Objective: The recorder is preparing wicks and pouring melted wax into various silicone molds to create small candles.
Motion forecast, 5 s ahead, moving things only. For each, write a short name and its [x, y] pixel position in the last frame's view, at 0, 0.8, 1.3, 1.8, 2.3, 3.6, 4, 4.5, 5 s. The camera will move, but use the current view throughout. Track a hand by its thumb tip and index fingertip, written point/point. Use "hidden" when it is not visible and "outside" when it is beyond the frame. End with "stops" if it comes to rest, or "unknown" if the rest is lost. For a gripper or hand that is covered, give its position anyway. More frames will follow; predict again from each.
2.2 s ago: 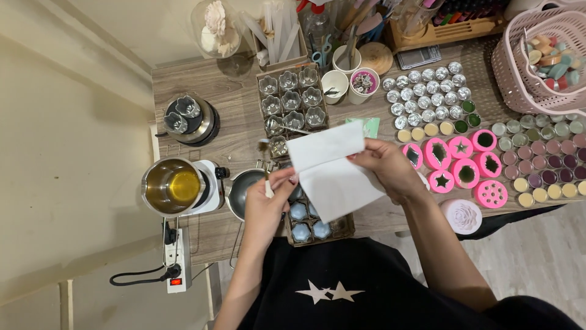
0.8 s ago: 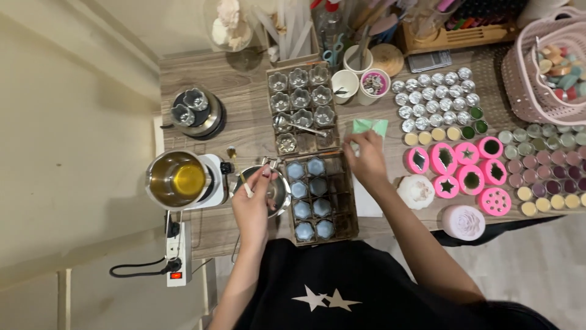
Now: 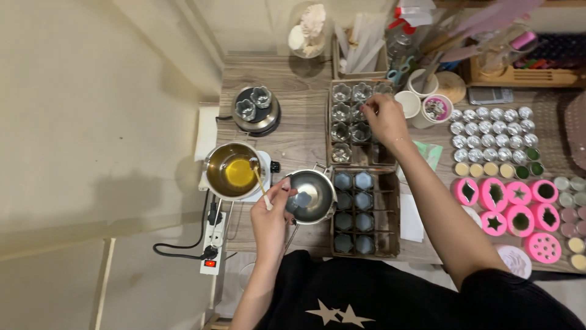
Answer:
gold spoon with white handle: [262, 188] [195, 209] [187, 207] [189, 206] [191, 207] [175, 211] [164, 210] [165, 208] [173, 200]
clear flower-shaped glass cup: [261, 97] [249, 97] [247, 97] [250, 97] [262, 91] [355, 152] stops
clear flower-shaped glass cup: [245, 109] [245, 109] [245, 109] [245, 109] [245, 109] [245, 109] [238, 110] [242, 107] [290, 118]
left hand: [285, 187]/[288, 180] [215, 201]/[222, 197] [207, 199]/[215, 193] [207, 198]/[217, 192] [211, 199]/[220, 193] [195, 205]/[204, 197] [185, 207]/[196, 200] [186, 204]/[197, 197] [196, 199]/[206, 190]
right hand: [364, 107]/[370, 105] [256, 84]/[263, 82] [255, 89]/[263, 85] [253, 94]/[268, 82] [266, 90]/[285, 80] [241, 116]/[242, 113] [237, 121]/[236, 116] [240, 113]/[240, 110] [290, 119]/[294, 117]

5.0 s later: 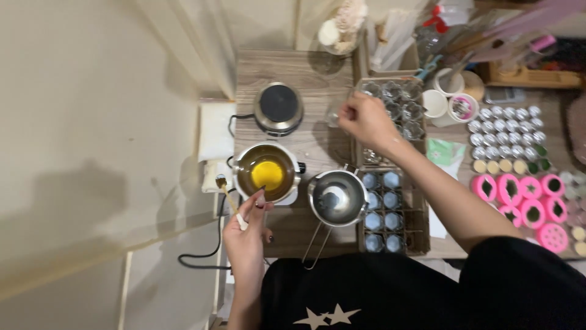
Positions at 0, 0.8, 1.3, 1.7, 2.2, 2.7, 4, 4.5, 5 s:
white paper tissue: [438, 225] [438, 225] [440, 214] [435, 211] [442, 210] stops
gold spoon with white handle: [232, 203] [285, 181] [322, 175] [352, 194] [401, 240] [415, 222] [429, 222] [425, 219] [413, 213]
clear flower-shaped glass cup: [335, 116] [417, 154] stops
glass cup with blue wax: [374, 243] [374, 243] [374, 243] [374, 243] [374, 243] [374, 243] [383, 241] [386, 240] [359, 233]
left hand: [259, 201]/[262, 191] [314, 187]/[313, 178] [350, 188]/[348, 181] [377, 203]/[377, 196] [402, 229]/[408, 216] [431, 241]/[421, 231] [385, 250]/[374, 237] [386, 251]/[373, 232] [336, 222]/[361, 214]
right hand: [343, 118]/[347, 115] [436, 178]/[437, 179] [434, 221]/[438, 215] [435, 216]/[436, 212] [450, 226]/[447, 211] [427, 236]/[418, 235] [446, 234]/[439, 228] [441, 230]/[435, 224] [423, 226]/[413, 223]

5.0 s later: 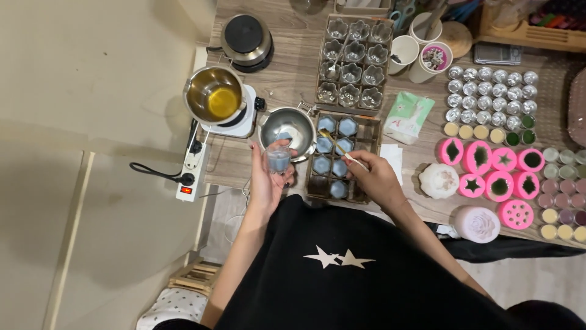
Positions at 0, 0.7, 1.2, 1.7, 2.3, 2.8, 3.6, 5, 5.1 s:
gold spoon with white handle: [342, 150] [298, 148] [298, 150] [282, 149] [279, 150] [279, 145] [297, 145] [276, 157] [277, 156]
glass cup with blue wax: [278, 159] [264, 142] [260, 144] [267, 145] [266, 147] [267, 150] [278, 145] [270, 148] [273, 147]
left hand: [256, 143]/[286, 143] [247, 131]/[264, 128] [242, 127]/[265, 135] [253, 134]/[265, 133] [256, 132]/[262, 146] [259, 136]/[265, 147] [265, 134]/[276, 143] [261, 132]/[273, 136] [263, 133]/[276, 137]
right hand: [349, 163]/[343, 161] [305, 156]/[307, 156] [304, 161]/[305, 158] [287, 158]/[289, 156] [289, 159]/[292, 166] [290, 148]/[289, 157] [300, 147]/[298, 156] [283, 170]/[284, 170] [286, 170]/[284, 168]

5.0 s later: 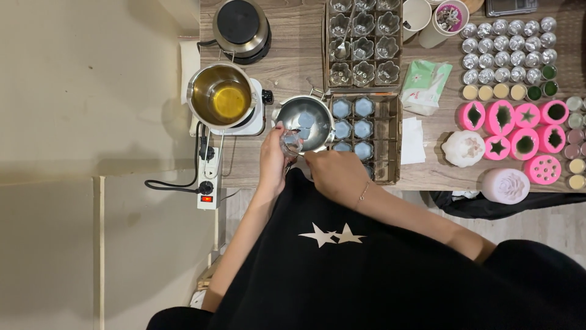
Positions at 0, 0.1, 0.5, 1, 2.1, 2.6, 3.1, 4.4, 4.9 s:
gold spoon with white handle: [301, 152] [301, 151] [299, 146] [305, 139] [298, 145] [301, 146] [303, 145] [304, 150] [307, 147]
right hand: [311, 165]/[311, 164] [313, 165]/[311, 163] [311, 164]/[312, 158] [319, 152]/[319, 146] [314, 162]/[311, 148] [314, 161]/[315, 155] [317, 160]/[318, 155] [316, 160]/[313, 155] [320, 159]/[320, 156]

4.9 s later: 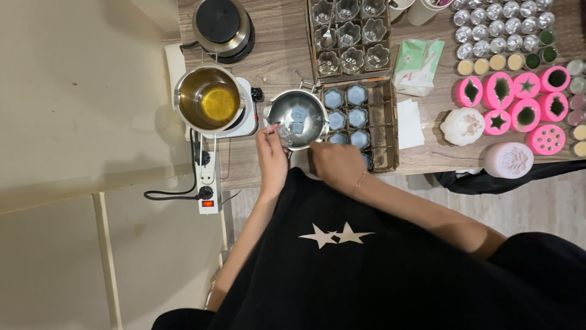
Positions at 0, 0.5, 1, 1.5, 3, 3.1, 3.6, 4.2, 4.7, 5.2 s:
gold spoon with white handle: [301, 144] [304, 141] [302, 145] [301, 142] [302, 128] [309, 131] [305, 131] [365, 133] [417, 125] [422, 120]
glass cup with blue wax: [284, 137] [281, 136] [284, 140] [283, 136] [274, 131] [277, 132] [281, 136] [306, 130] [372, 98] [382, 93]
left hand: [272, 131]/[277, 129] [266, 130]/[275, 127] [270, 127]/[284, 134] [267, 119]/[284, 127] [252, 116]/[273, 124] [253, 116]/[275, 123] [262, 120]/[278, 126] [322, 137]/[311, 117] [384, 109]/[368, 90] [390, 103]/[383, 80]
right hand: [315, 154]/[315, 151] [325, 151]/[320, 142] [330, 151]/[314, 140] [326, 147]/[313, 141] [324, 134]/[311, 123] [325, 138]/[319, 130] [320, 136]/[318, 131] [378, 146]/[371, 135] [428, 144]/[423, 135] [434, 139]/[430, 128]

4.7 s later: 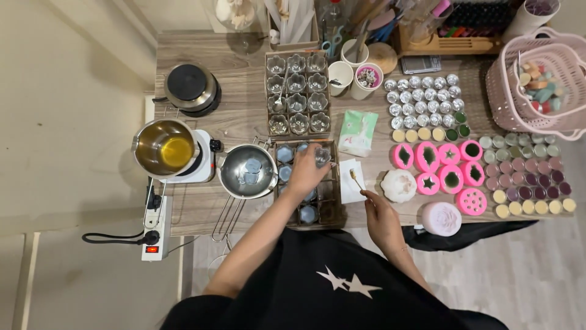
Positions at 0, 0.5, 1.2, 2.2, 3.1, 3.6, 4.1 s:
gold spoon with white handle: [359, 183] [361, 180] [345, 186] [344, 185] [270, 179] [252, 184] [244, 187]
glass cup with blue wax: [308, 215] [308, 215] [308, 215] [309, 216] [227, 193] [234, 188] [231, 187]
left hand: [331, 166]/[319, 148] [337, 161]/[330, 141] [300, 213]/[297, 198] [315, 225]/[304, 201] [197, 179]/[229, 169] [216, 176]/[232, 175] [213, 171]/[229, 177]
right hand: [367, 202]/[364, 192] [371, 198]/[369, 187] [355, 200]/[351, 192] [353, 197]/[348, 188] [282, 190]/[275, 191] [262, 195]/[262, 189] [259, 204]/[258, 195]

